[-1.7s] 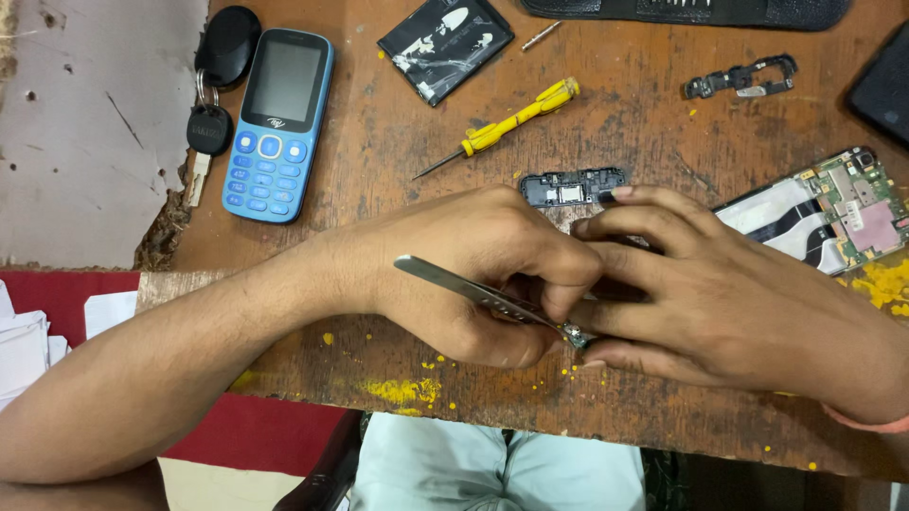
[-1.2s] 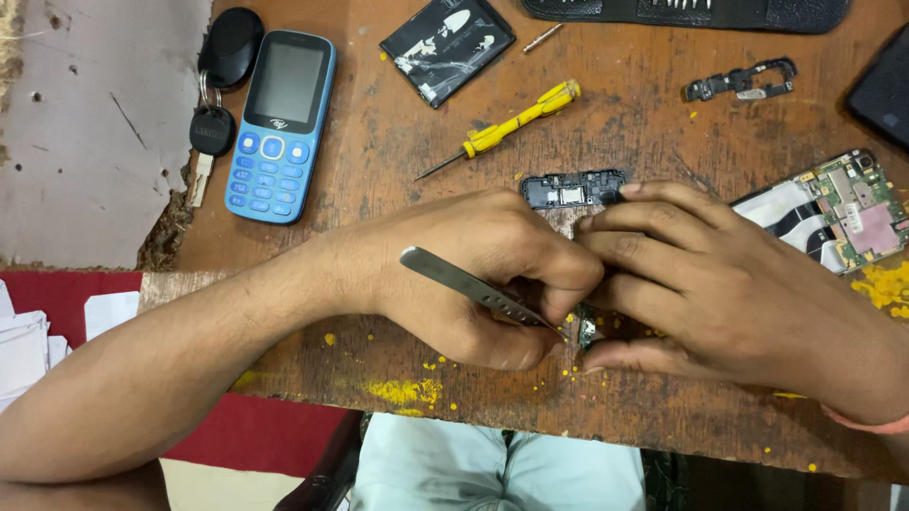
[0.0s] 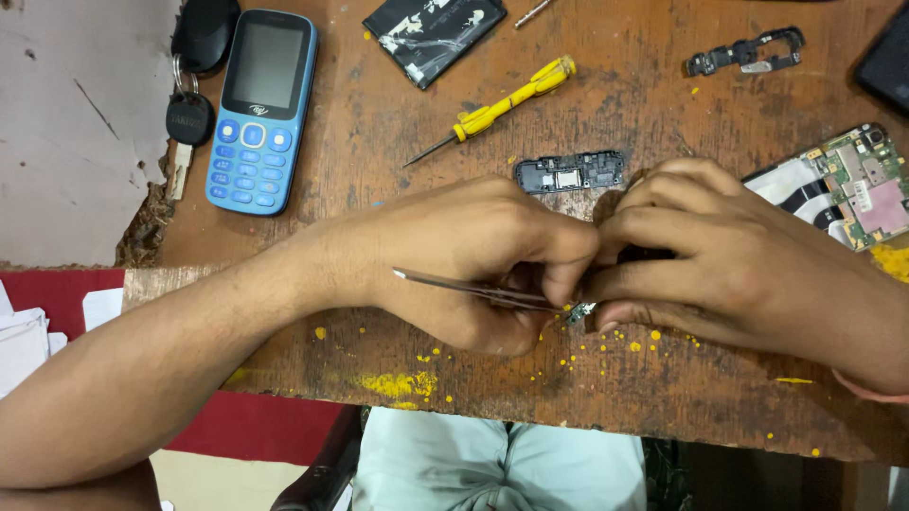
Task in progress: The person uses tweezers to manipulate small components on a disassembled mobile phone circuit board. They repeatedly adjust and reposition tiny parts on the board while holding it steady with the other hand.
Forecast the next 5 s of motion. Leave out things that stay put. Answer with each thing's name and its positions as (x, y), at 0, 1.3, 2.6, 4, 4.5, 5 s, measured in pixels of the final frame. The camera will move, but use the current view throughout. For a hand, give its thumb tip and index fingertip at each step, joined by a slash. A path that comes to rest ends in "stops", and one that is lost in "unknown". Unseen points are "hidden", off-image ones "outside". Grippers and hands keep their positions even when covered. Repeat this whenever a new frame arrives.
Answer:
left hand: (521, 331)/(531, 298) (534, 328)/(531, 309) stops

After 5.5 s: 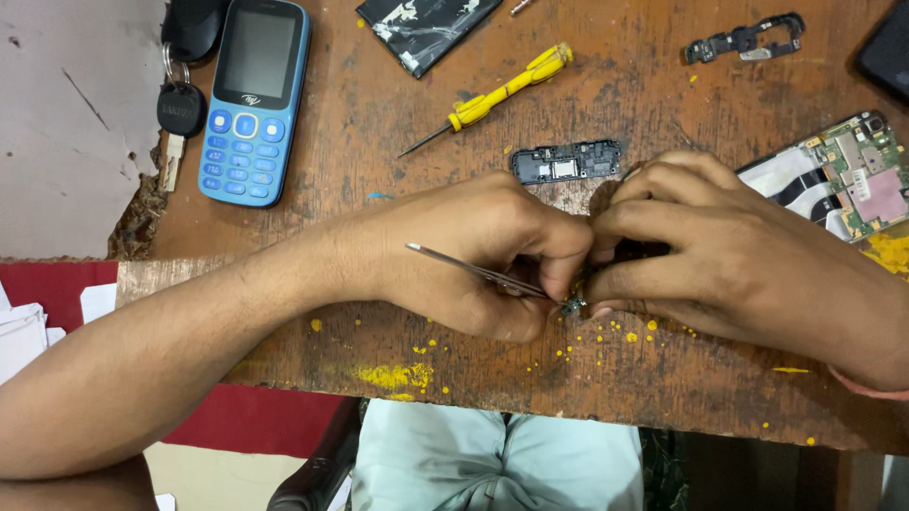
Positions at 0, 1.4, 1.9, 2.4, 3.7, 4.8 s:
metal tweezers: (483, 273) (481, 271) (483, 281) (488, 284) (487, 278) (470, 229)
left hand: (535, 322)/(538, 299) (535, 323)/(535, 297) (529, 322)/(531, 294) (532, 325)/(530, 298) (541, 308)/(532, 280) (577, 228)/(587, 208)
right hand: (621, 327)/(595, 298) (621, 327)/(595, 301) (617, 328)/(595, 298) (617, 329)/(586, 303) (615, 327)/(616, 286) (612, 330)/(606, 289)

